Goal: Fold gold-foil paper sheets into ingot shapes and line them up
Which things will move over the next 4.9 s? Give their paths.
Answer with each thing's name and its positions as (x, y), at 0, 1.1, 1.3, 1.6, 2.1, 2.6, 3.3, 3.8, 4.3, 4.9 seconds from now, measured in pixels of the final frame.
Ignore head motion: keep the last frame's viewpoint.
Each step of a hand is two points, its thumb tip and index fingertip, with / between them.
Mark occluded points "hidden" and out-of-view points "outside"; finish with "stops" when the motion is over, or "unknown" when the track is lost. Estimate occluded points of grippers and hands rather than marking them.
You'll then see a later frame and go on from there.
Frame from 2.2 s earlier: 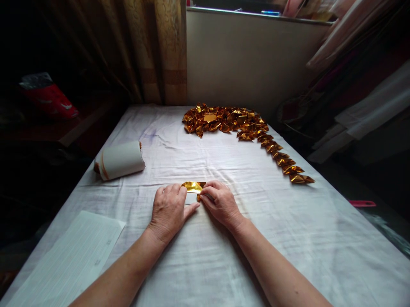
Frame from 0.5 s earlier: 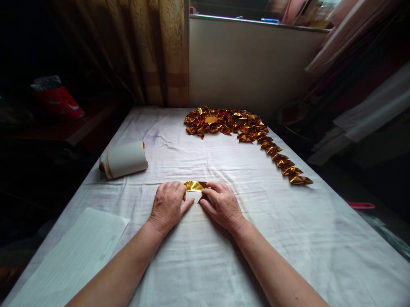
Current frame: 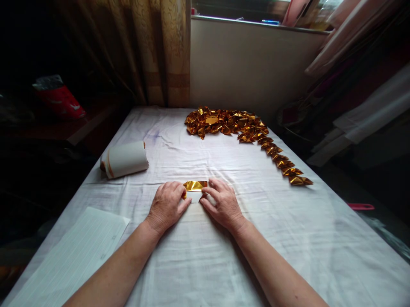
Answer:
left hand: (188, 198)/(184, 198) (186, 199)/(187, 196) (187, 201)/(187, 196) (188, 196)/(187, 194) (185, 192)/(185, 192) (186, 188)/(182, 192) (185, 188)/(182, 190) (200, 199)/(202, 184) (186, 202)/(189, 187) (186, 188)/(185, 189)
right hand: (202, 198)/(201, 191) (197, 205)/(195, 187) (198, 205)/(195, 187) (200, 203)/(195, 187) (205, 189)/(203, 190) (205, 183)/(204, 184) (193, 197)/(191, 181) (200, 194)/(199, 179) (200, 194)/(199, 180) (202, 189)/(199, 184)

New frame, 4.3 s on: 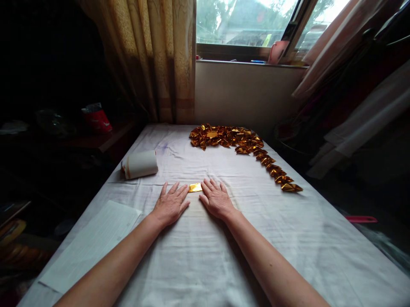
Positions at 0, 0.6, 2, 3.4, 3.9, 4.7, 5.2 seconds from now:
gold foil paper ingot: (195, 188) (196, 187) (194, 159) (192, 161) (191, 161) (193, 159) (214, 154)
left hand: (188, 201)/(191, 189) (188, 189)/(188, 190) (186, 170)/(187, 170) (184, 170)/(185, 172) (183, 170)/(184, 173) (186, 169)/(186, 172) (187, 168)/(186, 173)
right hand: (200, 195)/(200, 183) (202, 190)/(200, 187) (200, 166)/(198, 168) (199, 168)/(195, 170) (197, 168)/(194, 172) (202, 167)/(201, 169) (225, 161)/(223, 161)

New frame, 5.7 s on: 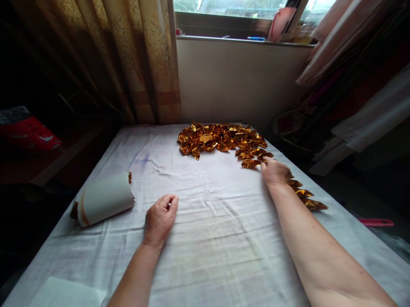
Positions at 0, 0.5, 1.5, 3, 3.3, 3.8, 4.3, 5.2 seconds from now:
gold foil paper ingot: (235, 168) (250, 162) (243, 153) (252, 164) stops
gold foil sheet with white back: hidden hidden hidden hidden (114, 196) (146, 215) (190, 229) (182, 235)
left hand: (176, 198)/(176, 202) (176, 198)/(177, 202) (175, 198)/(177, 203) (129, 201)/(108, 190) (127, 203)/(115, 191) (157, 215)/(158, 207) (180, 237)/(183, 218) (178, 252)/(180, 250)

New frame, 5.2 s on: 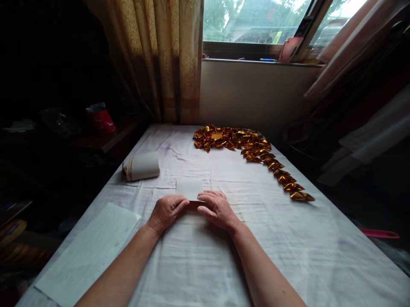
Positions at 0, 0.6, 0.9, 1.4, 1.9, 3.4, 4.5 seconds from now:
gold foil sheet with white back: (192, 194) (193, 206) stops
left hand: (188, 201)/(189, 204) (187, 201)/(185, 202) (185, 201)/(185, 200) (185, 201)/(187, 198) (187, 200)/(186, 194) (185, 198)/(186, 200) (188, 206)/(187, 200)
right hand: (199, 207)/(197, 202) (204, 200)/(201, 201) (203, 199)/(202, 196) (202, 200)/(200, 197) (205, 202)/(203, 197) (204, 197)/(200, 197) (204, 196)/(202, 197)

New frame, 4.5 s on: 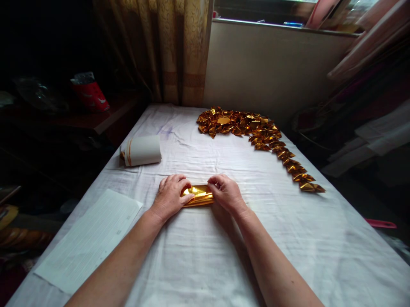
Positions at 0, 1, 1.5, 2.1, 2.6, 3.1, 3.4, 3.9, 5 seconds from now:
gold foil sheet with white back: (199, 195) (195, 196) (197, 195) (197, 197) (191, 196) (193, 197) stops
left hand: (191, 195)/(190, 188) (191, 203)/(191, 189) (197, 204)/(192, 189) (186, 207)/(190, 188) (183, 209)/(189, 185) (182, 207)/(187, 185) (185, 208)/(188, 183) (198, 229)/(197, 201) (192, 233)/(198, 208)
right hand: (209, 184)/(206, 185) (200, 203)/(202, 201) (207, 203)/(208, 201) (209, 204)/(207, 201) (200, 193)/(196, 181) (195, 196)/(197, 180) (202, 196)/(204, 180) (202, 196)/(204, 181) (209, 204)/(212, 181)

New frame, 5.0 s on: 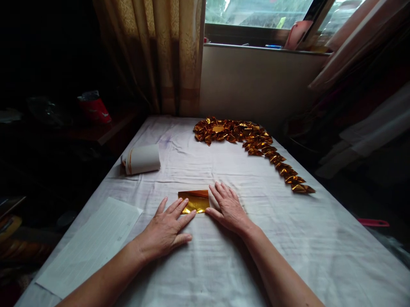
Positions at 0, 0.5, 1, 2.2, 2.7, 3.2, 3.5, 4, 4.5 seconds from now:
gold foil sheet with white back: (194, 202) (195, 200) (198, 191) (199, 188) stops
left hand: (191, 238)/(196, 212) (181, 219)/(190, 212) (192, 199)/(194, 200) (188, 191)/(185, 197) (188, 192)/(184, 197) (188, 192)/(184, 197) (188, 192)/(185, 194) (192, 196)/(199, 195) (189, 196)/(197, 195)
right hand: (206, 208)/(209, 187) (208, 205)/(211, 183) (205, 201)/(201, 198) (211, 190)/(212, 194) (211, 189)/(213, 194) (211, 189)/(213, 194) (211, 190)/(212, 190) (206, 190)/(208, 191) (210, 190)/(209, 190)

